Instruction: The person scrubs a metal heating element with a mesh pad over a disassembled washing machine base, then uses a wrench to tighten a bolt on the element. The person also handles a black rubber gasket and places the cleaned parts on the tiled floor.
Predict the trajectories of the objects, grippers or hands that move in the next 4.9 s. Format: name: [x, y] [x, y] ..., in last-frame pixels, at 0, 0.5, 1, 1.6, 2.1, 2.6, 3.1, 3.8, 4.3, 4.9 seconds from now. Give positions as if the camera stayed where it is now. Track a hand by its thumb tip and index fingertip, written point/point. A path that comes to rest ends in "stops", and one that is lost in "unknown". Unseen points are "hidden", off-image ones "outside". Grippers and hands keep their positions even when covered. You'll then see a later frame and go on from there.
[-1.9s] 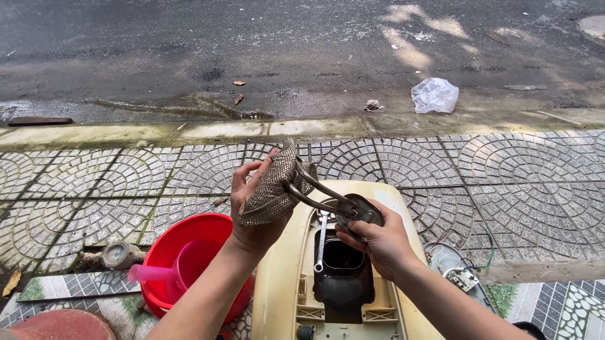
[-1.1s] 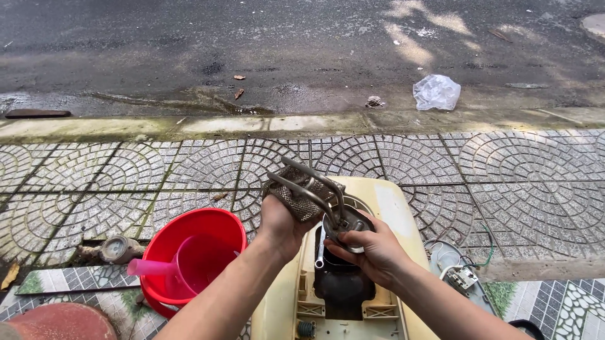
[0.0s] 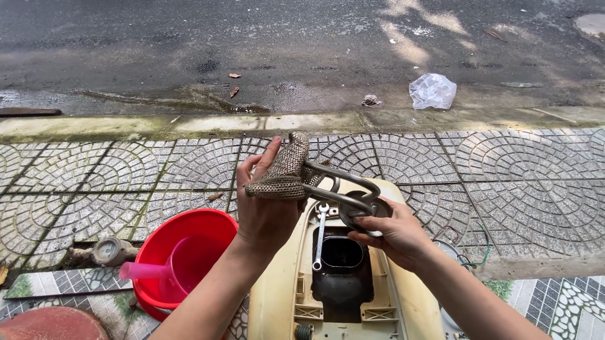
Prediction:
metal heating element with oval flange: [337, 189] [372, 205] [355, 198] [337, 193] [354, 203] [365, 236] [359, 231] [363, 225] [366, 233] [359, 219]
metallic mesh scouring pad: [285, 172] [334, 201] [349, 225] [344, 210] [307, 218] [317, 229] [335, 199] [332, 192] [331, 194] [321, 189]
left hand: [298, 177]/[297, 157] [340, 213]/[351, 197] [349, 227]/[340, 226] [339, 209]/[337, 214] [308, 203]/[313, 206] [331, 200]/[344, 195] [309, 173]/[329, 165] [338, 204]/[335, 212] [339, 204]/[339, 205] [319, 179]/[320, 191]
right hand: [355, 220]/[357, 203] [394, 196]/[393, 179] [383, 198]/[373, 164] [363, 234]/[351, 189] [410, 216]/[386, 171] [411, 223]/[383, 184] [376, 225]/[370, 195] [382, 230]/[370, 206] [380, 226]/[380, 156] [381, 234]/[394, 169]

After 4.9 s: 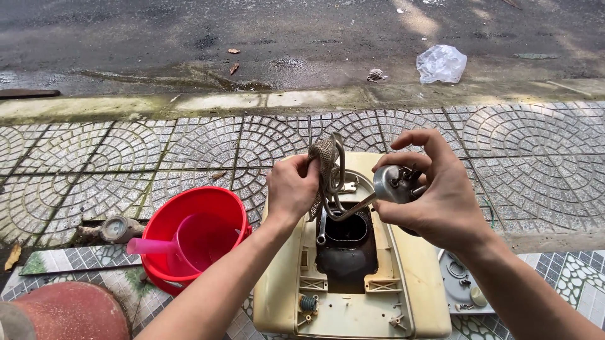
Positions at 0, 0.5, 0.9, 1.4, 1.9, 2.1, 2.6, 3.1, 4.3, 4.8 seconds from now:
metal heating element with oval flange: [359, 196] [366, 150] [340, 169] [327, 167] [314, 179] [322, 181] [339, 195] [353, 185] [339, 183] [346, 170]
metallic mesh scouring pad: [321, 168] [375, 237] [330, 188] [311, 171] [302, 177] [289, 156] [304, 143] [334, 171] [309, 162] [336, 173]
left hand: [319, 158]/[320, 170] [359, 216]/[366, 227] [315, 169]/[333, 177] [324, 166]/[325, 176] [296, 168]/[296, 164] [300, 163]/[294, 155] [309, 153]/[309, 159] [329, 189]/[329, 189] [310, 163]/[318, 167] [339, 177]/[339, 191]
right hand: [382, 212]/[397, 145] [390, 169]/[427, 126] [360, 208]/[391, 162] [331, 207]/[359, 182] [328, 232]/[354, 201] [339, 221]/[366, 173] [359, 220]/[367, 157] [364, 203]/[385, 138] [351, 213]/[373, 164] [343, 195]/[374, 162]

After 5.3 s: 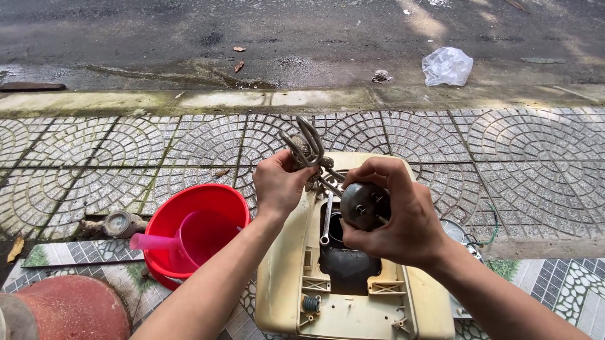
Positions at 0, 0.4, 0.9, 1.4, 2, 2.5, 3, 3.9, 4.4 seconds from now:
metal heating element with oval flange: [335, 181] [344, 190] [360, 195] [364, 196] [353, 187] [341, 168] [334, 191] [360, 193] [354, 198]
metallic mesh scouring pad: [304, 156] [303, 130] [339, 161] [343, 173] [322, 177] [338, 176] [318, 168] [333, 169] [314, 148]
left hand: [321, 165]/[308, 162] [304, 153]/[307, 140] [339, 189]/[342, 188] [333, 186]/[338, 180] [324, 179]/[325, 181] [345, 180]/[339, 186] [319, 173]/[312, 165] [335, 188]/[333, 194] [308, 156]/[306, 143]
right hand: [340, 218]/[359, 170] [365, 221]/[371, 161] [370, 216]/[385, 159] [375, 216]/[390, 152] [368, 213]/[388, 154] [339, 216]/[352, 191] [344, 242]/[340, 188] [367, 223]/[380, 160] [368, 224]/[382, 161]

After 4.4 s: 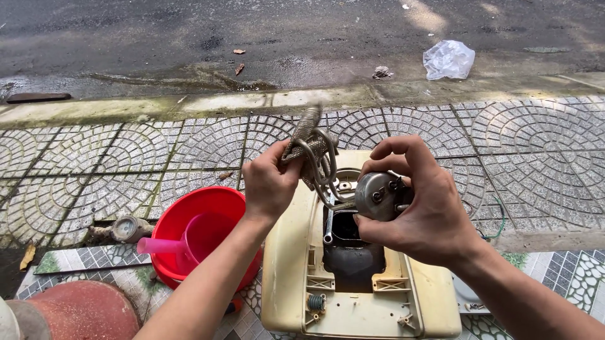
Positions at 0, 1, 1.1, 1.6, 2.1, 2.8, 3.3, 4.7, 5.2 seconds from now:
metal heating element with oval flange: [350, 195] [362, 175] [359, 176] [352, 186] [342, 198] [353, 204] [343, 193] [320, 153] [333, 166]
metallic mesh scouring pad: [309, 146] [351, 190] [347, 189] [330, 187] [302, 133] [312, 153] [316, 166] [321, 169] [343, 182]
left hand: [303, 155]/[301, 142] [355, 186]/[357, 204] [347, 188]/[351, 202] [325, 185]/[327, 187] [305, 155]/[305, 139] [303, 160]/[309, 138] [317, 177]/[318, 182] [314, 167]/[330, 194] [353, 186]/[358, 206]
right hand: [365, 222]/[376, 157] [369, 211]/[384, 156] [368, 214]/[383, 156] [362, 222]/[374, 162] [361, 227]/[369, 161] [368, 224]/[376, 155] [350, 223]/[366, 167] [320, 217]/[322, 200] [388, 152]/[365, 134]

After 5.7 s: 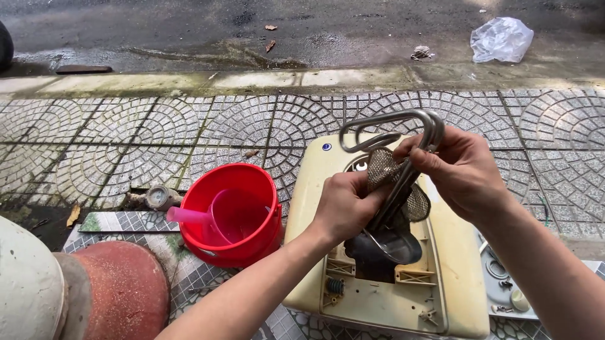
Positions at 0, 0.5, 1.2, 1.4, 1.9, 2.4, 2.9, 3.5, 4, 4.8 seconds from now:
metal heating element with oval flange: [403, 170] [427, 165] [435, 184] [426, 187] [424, 188] [422, 190] [408, 199] [400, 197] [390, 198] [386, 154]
metallic mesh scouring pad: [390, 179] [403, 176] [416, 182] [413, 184] [414, 199] [409, 203] [398, 210] [394, 211] [353, 194] [346, 182]
left hand: [389, 189]/[390, 198] [418, 201]/[403, 203] [395, 173]/[402, 206] [407, 195]/[404, 211] [407, 207]/[409, 206] [405, 210]/[408, 211] [388, 208]/[383, 218] [389, 214]/[392, 219] [353, 193]/[365, 188] [342, 161]/[342, 167]
right hand: [420, 159]/[411, 145] [434, 127]/[423, 111] [457, 130]/[439, 113] [443, 134]/[426, 117] [434, 143]/[420, 125] [425, 141]/[413, 126] [409, 147]/[399, 135] [408, 145]/[400, 149] [397, 198]/[427, 179] [385, 136]/[417, 165]

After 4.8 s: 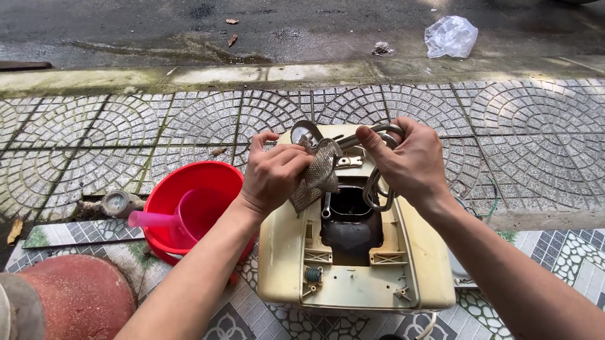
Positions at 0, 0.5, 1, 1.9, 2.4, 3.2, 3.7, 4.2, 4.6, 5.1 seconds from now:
metal heating element with oval flange: [354, 146] [353, 151] [352, 150] [352, 141] [333, 152] [361, 156] [374, 149] [353, 131] [334, 122] [308, 136]
metallic mesh scouring pad: [317, 175] [320, 171] [325, 170] [316, 164] [305, 153] [331, 167] [331, 159] [287, 136] [278, 123] [259, 110]
left hand: [312, 154]/[313, 161] [312, 156]/[317, 161] [312, 156]/[317, 157] [310, 148]/[318, 152] [314, 149]/[322, 148] [323, 190]/[330, 183] [317, 166]/[336, 131] [308, 166]/[313, 172] [291, 139]/[288, 125] [258, 117]/[260, 104]
right hand: [351, 129]/[382, 156] [354, 131]/[383, 161] [353, 128]/[380, 157] [354, 136]/[383, 158] [329, 183]/[352, 186] [357, 173]/[354, 118] [402, 140]/[407, 126] [411, 119]/[415, 114] [394, 119]/[396, 118] [345, 160]/[334, 156]

